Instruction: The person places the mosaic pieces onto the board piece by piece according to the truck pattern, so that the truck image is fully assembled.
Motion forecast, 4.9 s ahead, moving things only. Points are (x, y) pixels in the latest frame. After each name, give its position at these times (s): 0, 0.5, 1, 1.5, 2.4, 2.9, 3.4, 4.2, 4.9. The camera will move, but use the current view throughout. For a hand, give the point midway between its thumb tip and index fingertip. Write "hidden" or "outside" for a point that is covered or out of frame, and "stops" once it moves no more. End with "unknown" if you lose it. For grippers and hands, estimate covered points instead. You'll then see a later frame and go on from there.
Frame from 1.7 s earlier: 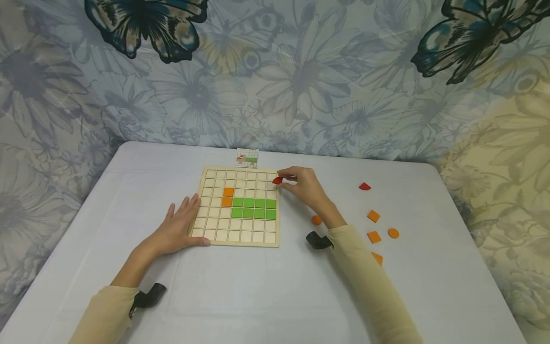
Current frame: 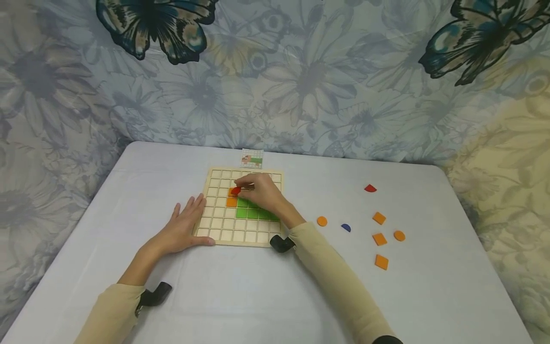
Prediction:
red quarter-circle tile: (236, 191) (228, 191) (223, 192) stops
right hand: (243, 189) (234, 189) (228, 190) (228, 190) (250, 186) (268, 185) (291, 181) (322, 176) (354, 176)

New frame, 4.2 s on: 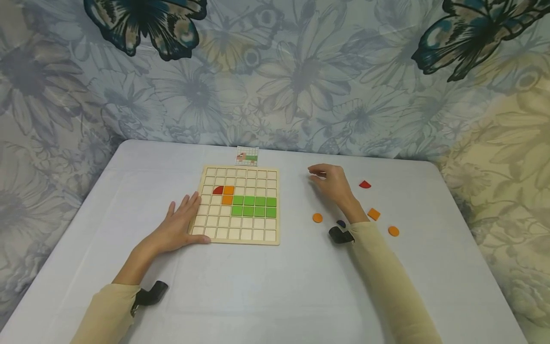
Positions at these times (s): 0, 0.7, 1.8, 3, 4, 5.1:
red quarter-circle tile: (365, 184) hidden (364, 182) (362, 185) (353, 182) (334, 184)
right hand: (317, 174) (349, 173) (371, 181) (370, 183) (363, 181) (341, 179)

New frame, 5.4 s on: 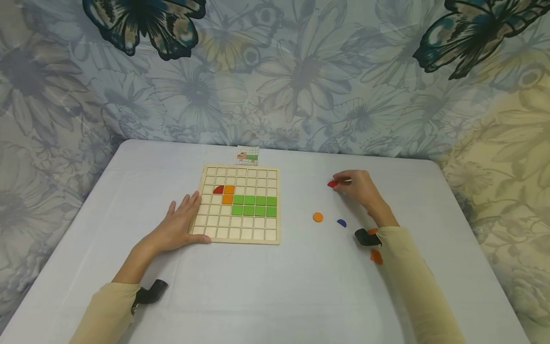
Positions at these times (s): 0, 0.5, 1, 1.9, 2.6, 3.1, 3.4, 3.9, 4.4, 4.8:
red quarter-circle tile: (333, 183) (331, 181) (317, 178) (287, 183) (270, 186) (252, 193) (245, 195) (233, 195) (221, 196) (210, 198)
right hand: (342, 183) (340, 181) (326, 178) (295, 183) (277, 186) (260, 192) (252, 194) (239, 196) (227, 196) (216, 197)

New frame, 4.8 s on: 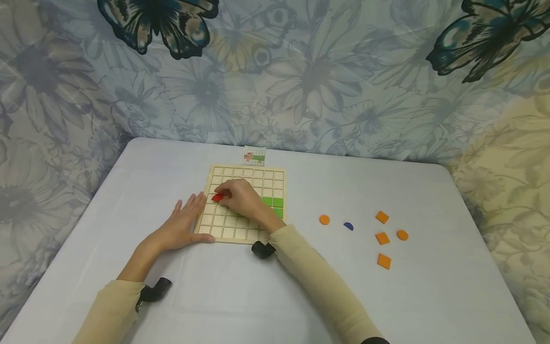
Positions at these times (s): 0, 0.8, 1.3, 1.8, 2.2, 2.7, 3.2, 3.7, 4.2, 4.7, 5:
right hand: (224, 197) (218, 197) (218, 197) (220, 194) (231, 195) (247, 194) (267, 197) (284, 199) (298, 200) (313, 201) (324, 202)

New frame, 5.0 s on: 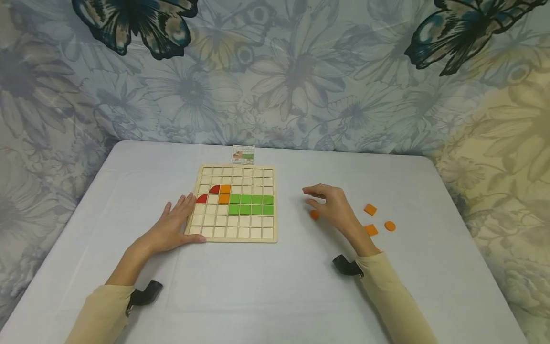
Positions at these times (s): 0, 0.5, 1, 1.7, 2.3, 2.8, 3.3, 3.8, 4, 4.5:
orange square tile: (370, 209) (370, 209) (370, 209) (370, 209) (371, 209) (367, 208) (357, 206) (348, 203) (343, 200) (331, 197)
right hand: (312, 198) (328, 199) (351, 202) (375, 209) (382, 211) (379, 210) (369, 207) (358, 204) (355, 201) (342, 198)

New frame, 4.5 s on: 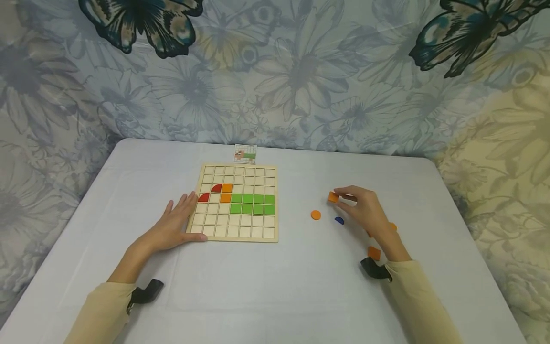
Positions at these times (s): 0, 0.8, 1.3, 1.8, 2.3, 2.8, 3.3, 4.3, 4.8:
orange square tile: (333, 198) (314, 193) (297, 196) (283, 195) (270, 196) (259, 199) (245, 203) (227, 206) (225, 208)
right hand: (344, 199) (324, 195) (307, 197) (291, 196) (277, 197) (266, 200) (251, 203) (233, 206) (230, 208)

